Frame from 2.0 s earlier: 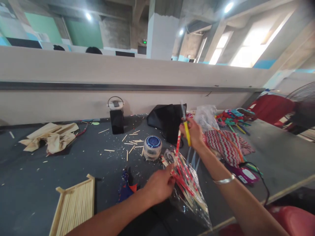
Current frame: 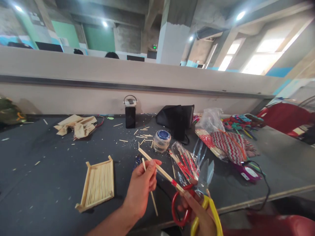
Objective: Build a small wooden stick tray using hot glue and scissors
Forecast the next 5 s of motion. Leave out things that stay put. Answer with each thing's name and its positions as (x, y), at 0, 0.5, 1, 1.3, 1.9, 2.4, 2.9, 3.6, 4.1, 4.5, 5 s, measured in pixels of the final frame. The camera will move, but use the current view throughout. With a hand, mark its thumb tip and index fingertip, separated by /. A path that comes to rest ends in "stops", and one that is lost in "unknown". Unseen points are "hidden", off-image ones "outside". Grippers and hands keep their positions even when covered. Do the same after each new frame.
scissors with red and yellow handles: (200, 200) (191, 199) (180, 197) (158, 194) (165, 184) (170, 186) (168, 198) (174, 202) (186, 189) (189, 185) (162, 176)
bunch of long wooden sticks: (150, 187) (130, 178) (134, 174) (134, 168) (150, 193) (126, 200) (143, 181) (152, 183) (165, 175) (149, 191) (129, 201)
left hand: (154, 157)/(157, 162) (131, 157)/(133, 168) (133, 154)/(135, 161) (131, 152)/(135, 159) (153, 195)/(153, 211) (147, 174)/(147, 185) (153, 178)/(152, 194) (157, 183)/(152, 202) (177, 175)/(174, 184) (169, 162)/(165, 172) (137, 164)/(141, 175)

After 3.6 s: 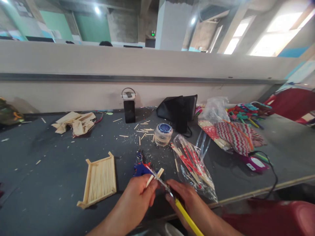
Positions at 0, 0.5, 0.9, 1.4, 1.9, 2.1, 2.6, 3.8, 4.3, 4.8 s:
scissors with red and yellow handles: (176, 200) (190, 186) (192, 180) (162, 171) (167, 171) stops
bunch of long wooden sticks: (152, 180) (166, 170) (149, 188) (128, 200) (127, 202) (126, 201) (132, 198) (135, 198) (134, 202) (134, 202)
left hand: (158, 179)/(153, 199) (178, 170)/(176, 179) (170, 158)/(167, 167) (135, 162)/(140, 172) (141, 166)/(141, 179) (141, 167)/(141, 180) (145, 167)/(146, 179) (150, 171)/(151, 183) stops
right hand: (168, 196)/(161, 196) (178, 182)/(176, 185) (185, 178)/(181, 174) (167, 170)/(162, 158) (171, 150)/(173, 149) (173, 149)/(175, 146) (177, 141)/(179, 140) (177, 145)/(178, 141) (177, 142)/(178, 140) (187, 120)/(187, 120)

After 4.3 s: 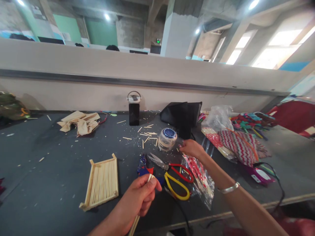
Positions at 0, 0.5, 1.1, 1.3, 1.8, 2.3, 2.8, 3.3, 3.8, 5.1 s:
bunch of long wooden sticks: (140, 206) (140, 206) (161, 153) (172, 157) (154, 160) (106, 171) (116, 189) (135, 186) (134, 179) (124, 201)
single wooden chopstick: hidden (191, 135) (189, 141) (185, 147) (174, 160) (152, 155) (147, 166) (139, 171) (135, 174) (128, 193)
red and clear chopstick wrapper: hidden (190, 136) (192, 151) hidden hidden hidden hidden hidden hidden hidden
left hand: (157, 176)/(157, 190) (155, 176)/(156, 189) (176, 151)/(177, 151) (182, 155)/(186, 157) (175, 163)/(169, 165) (125, 154)/(123, 161) (123, 160)/(125, 167) (132, 157)/(141, 160) (128, 147)/(130, 155) (139, 171)/(149, 173)
right hand: (180, 148)/(181, 145) (193, 126)/(192, 126) (186, 147)/(186, 149) (181, 156)/(179, 156) (179, 156)/(176, 156) (190, 152)/(184, 152) (174, 167)/(170, 168) (154, 200)/(151, 198) (148, 216)/(148, 207) (173, 177)/(170, 162)

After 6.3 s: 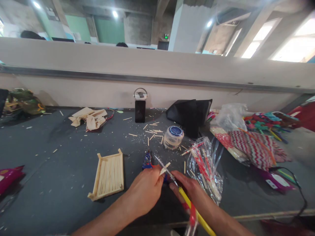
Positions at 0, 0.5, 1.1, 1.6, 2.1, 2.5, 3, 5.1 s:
scissors with red and yellow handles: (181, 190) (186, 186) (189, 175) (184, 178) (186, 172) stops
bunch of long wooden sticks: (161, 172) (169, 171) (151, 183) hidden hidden hidden hidden (101, 141)
single wooden chopstick: (165, 168) (172, 165) hidden hidden hidden hidden hidden hidden
red and clear chopstick wrapper: (192, 216) (200, 213) (189, 156) (187, 179) (158, 156) (154, 119) (155, 145) (145, 131)
pile of short wooden stick pieces: (154, 132) (154, 132) (154, 132) (154, 132) (154, 132) (151, 134) (140, 152) (140, 150)
left hand: (163, 173)/(166, 181) (164, 176)/(168, 177) (169, 165)/(166, 167) (136, 136)/(135, 134) (133, 130)/(132, 128) (131, 122)/(130, 120) (135, 142)/(134, 140) (118, 128)/(117, 134)
right hand: (172, 183)/(170, 188) (175, 180)/(171, 178) (178, 172)/(179, 178) (187, 180)/(177, 169) (149, 149)/(150, 148) (147, 124)/(150, 121) (139, 143)/(141, 139) (146, 140)/(147, 138)

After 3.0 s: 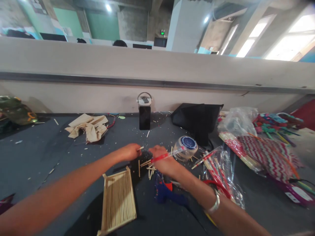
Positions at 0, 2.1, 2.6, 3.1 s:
red and clear chopstick wrapper: (164, 156) (152, 140) (153, 146) (153, 146)
left hand: (143, 154)/(141, 151) (123, 139)/(122, 145) stops
right hand: (148, 156)/(149, 151) (156, 153)/(155, 149) unknown

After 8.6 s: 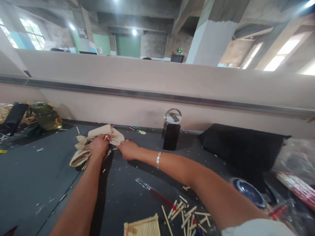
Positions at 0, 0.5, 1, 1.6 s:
left hand: (109, 141)/(105, 139) (134, 129)/(132, 126) (142, 136)/(141, 132) (152, 196)/(148, 198)
right hand: (120, 157)/(119, 151) (152, 193)/(148, 187) (199, 202)/(190, 182) outside/(262, 229)

